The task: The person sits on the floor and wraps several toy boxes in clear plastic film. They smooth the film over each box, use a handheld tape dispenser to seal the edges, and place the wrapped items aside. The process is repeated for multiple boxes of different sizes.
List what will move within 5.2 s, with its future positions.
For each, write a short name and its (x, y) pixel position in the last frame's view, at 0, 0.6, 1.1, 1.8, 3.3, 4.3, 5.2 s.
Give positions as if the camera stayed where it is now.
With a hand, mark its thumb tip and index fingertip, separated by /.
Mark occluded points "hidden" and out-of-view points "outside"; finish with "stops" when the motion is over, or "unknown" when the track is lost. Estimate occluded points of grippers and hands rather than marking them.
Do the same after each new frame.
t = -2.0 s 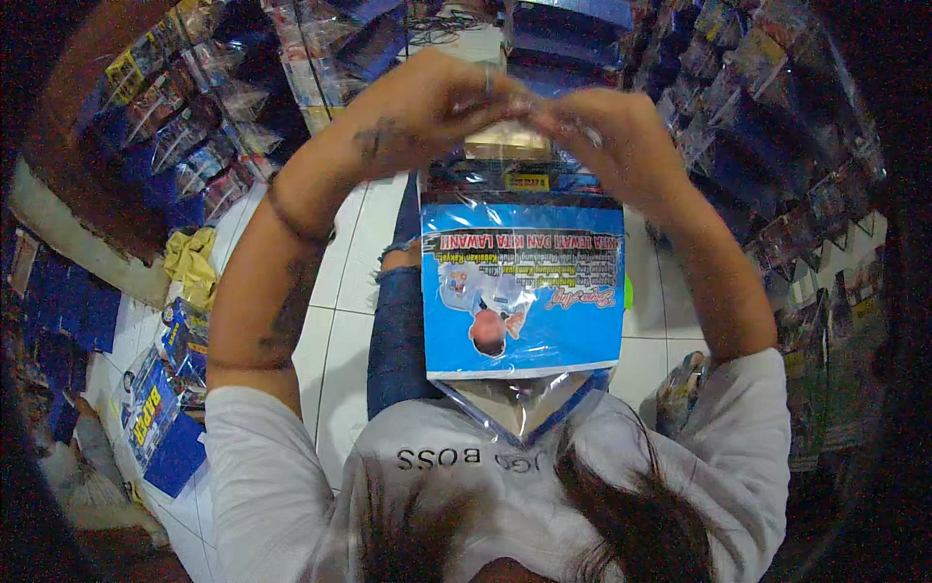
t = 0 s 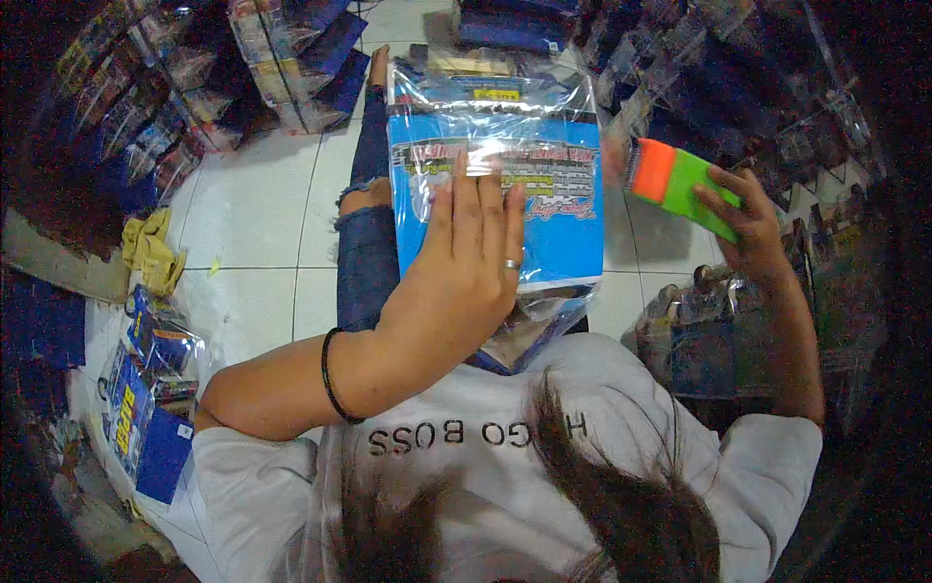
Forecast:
blue toy truck in clear plastic wrap: (495, 204) (544, 166) (489, 78) (529, 114) (521, 188) (501, 107) (494, 144)
green and orange tape dispenser: (684, 187) (566, 233) hidden hidden hidden hidden outside
left hand: (493, 260)/(506, 195) (525, 131)/(543, 55) (551, 7)/outside (439, 81)/(413, 48) (566, 369)/(582, 198) (549, 218)/(553, 86) (548, 217)/(546, 103)
right hand: (707, 212)/(683, 180) (561, 238)/(563, 213) (568, 183)/(595, 145) (661, 63)/(598, 25) (625, 255)/(620, 201) (583, 205)/(587, 207) (653, 36)/outside

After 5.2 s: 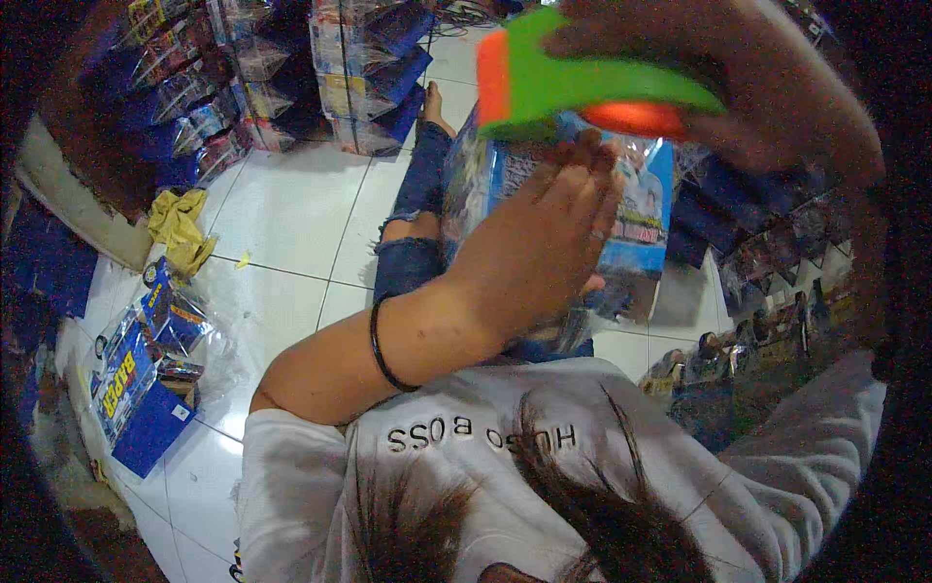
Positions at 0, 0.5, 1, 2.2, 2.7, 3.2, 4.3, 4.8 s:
blue toy truck in clear plastic wrap: (561, 204) (567, 194) (593, 200) (558, 244) (459, 66) (406, 207) (365, 214) (351, 213)
green and orange tape dispenser: (582, 80) (732, 225) (616, 254) hidden hidden hidden hidden hidden
left hand: (594, 272)/(609, 177) (559, 309)/(608, 198) (586, 319)/(625, 229) (489, 118)/(516, 146) (550, 237)/(580, 189) (512, 323)/(523, 264) (278, 224)/(273, 222) (261, 177)/(267, 173)
right hand: (705, 142)/(650, 69) (748, 254)/(737, 222) (621, 276)/(621, 251) (618, 173)/(564, 168) (566, 35)/(525, 43) (418, 88)/(402, 97) (322, 139)/(328, 128) (301, 138)/(313, 123)

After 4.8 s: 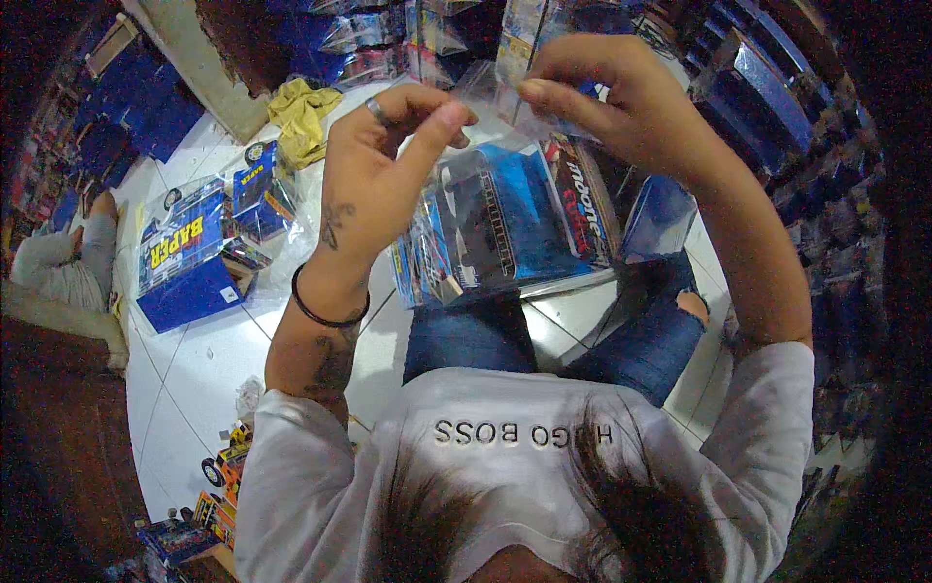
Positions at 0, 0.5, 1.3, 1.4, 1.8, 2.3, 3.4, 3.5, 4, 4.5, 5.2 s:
left hand: (452, 122)/(455, 120) (481, 109)/(479, 100) (496, 125)/(486, 99) (492, 119)/(488, 104) (485, 150)/(475, 133) (496, 131)/(496, 131) (477, 160)/(473, 149) (487, 149)/(485, 155) (485, 182)/(478, 172) (454, 183)/(443, 162) (494, 167)/(488, 158)
right hand: (520, 106)/(534, 95) (513, 96)/(518, 89) (517, 126)/(515, 113) (518, 122)/(516, 108) (524, 140)/(527, 120) (526, 136)/(533, 115) (517, 167)/(520, 151) (518, 151)/(519, 131) (572, 169)/(572, 144) (523, 187)/(533, 175) (532, 166)/(531, 155)

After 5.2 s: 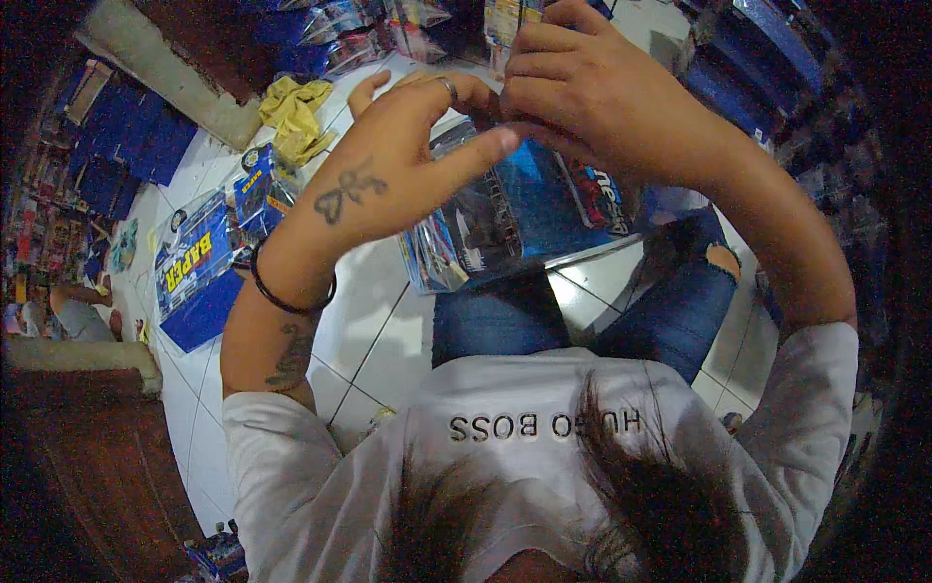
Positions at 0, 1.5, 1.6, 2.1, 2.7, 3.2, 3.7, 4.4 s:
blue toy truck in clear plastic wrap: (550, 197) (546, 200) (553, 199) (543, 200) (543, 206) (547, 211) (569, 198) (587, 181)
left hand: (491, 137)/(484, 127) (513, 146)/(497, 127) (507, 162)/(499, 146) (435, 192)/(421, 182) (512, 164)/(503, 149) (522, 163)/(512, 142) (506, 184)/(502, 175) (522, 188)/(520, 182)
right hand: (535, 130)/(532, 117) (558, 150)/(556, 130) (574, 147)/(575, 126) (547, 164)/(548, 147) (558, 164)/(554, 142) (565, 163)/(550, 144) (687, 106)/(679, 79) (685, 102)/(685, 83)

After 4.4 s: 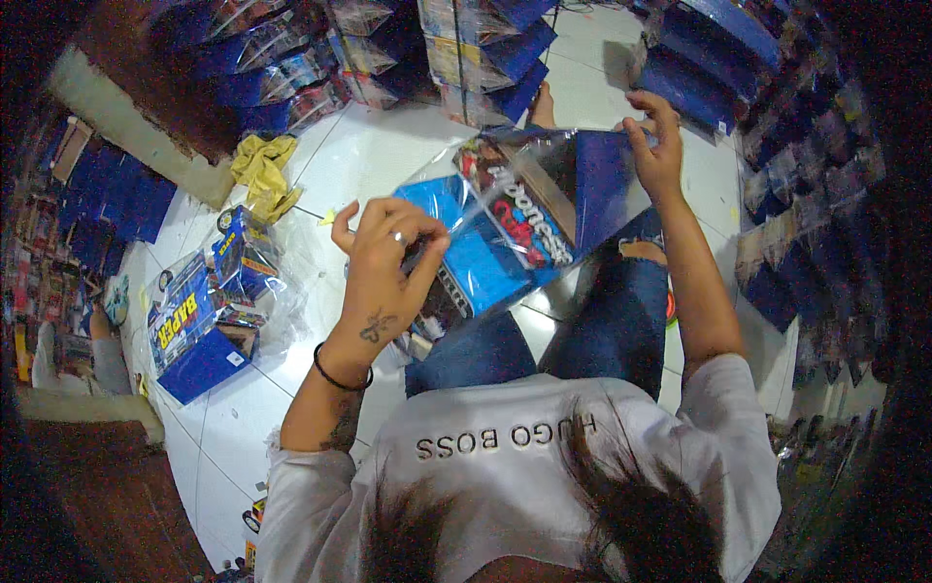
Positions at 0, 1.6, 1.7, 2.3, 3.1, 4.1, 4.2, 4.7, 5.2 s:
blue toy truck in clear plastic wrap: (517, 222) (518, 229) (524, 231) (490, 275) (480, 286) (493, 282) (500, 282) (502, 267) (514, 280)
green and orange tape dispenser: hidden (681, 331) (681, 331) (698, 298) (336, 308) (559, 417) (572, 407) (685, 335) (704, 341)
left hand: (448, 242)/(446, 236) (452, 334)/(423, 268) (457, 352)/(428, 277) (494, 356)/(469, 298) (529, 346)/(505, 301) (500, 331)/(544, 309) (513, 339)/(566, 307) (522, 370)/(552, 333) (515, 359)/(509, 294)
right hand: (618, 118)/(618, 98) (448, 315)/(435, 287) (454, 317)/(438, 290) (709, 277)/(694, 272) (366, 223)/(391, 187) (570, 424)/(573, 380) (582, 407)/(586, 365) (691, 330)/(696, 322) (710, 313)/(743, 273)

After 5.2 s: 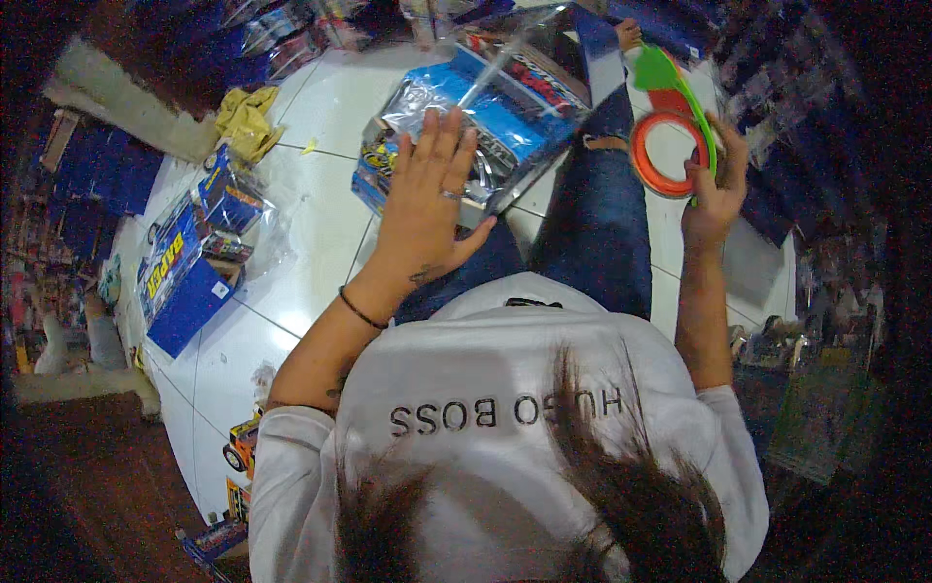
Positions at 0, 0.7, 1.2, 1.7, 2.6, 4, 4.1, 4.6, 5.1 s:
blue toy truck in clear plastic wrap: (478, 124) (461, 134) (442, 139) (478, 137) (471, 131) (488, 76) outside outside outside
green and orange tape dispenser: (673, 128) (338, 67) (420, 171) (616, 283) (692, 190) (680, 229) stops
left hand: (491, 219)/(471, 127) (506, 214)/(492, 128) (493, 219)/(468, 155) (491, 223)/(510, 148) (490, 209)/(522, 170) (235, 117)/(235, 120) outside unknown
right hand: (688, 157)/(710, 113) (373, 80)/(364, 58) (542, 194)/(492, 131) (632, 324)/(626, 282) (694, 202)/(711, 178) (592, 67)/(528, 12) (643, 31)/outside (713, 93)/(696, 63) outside

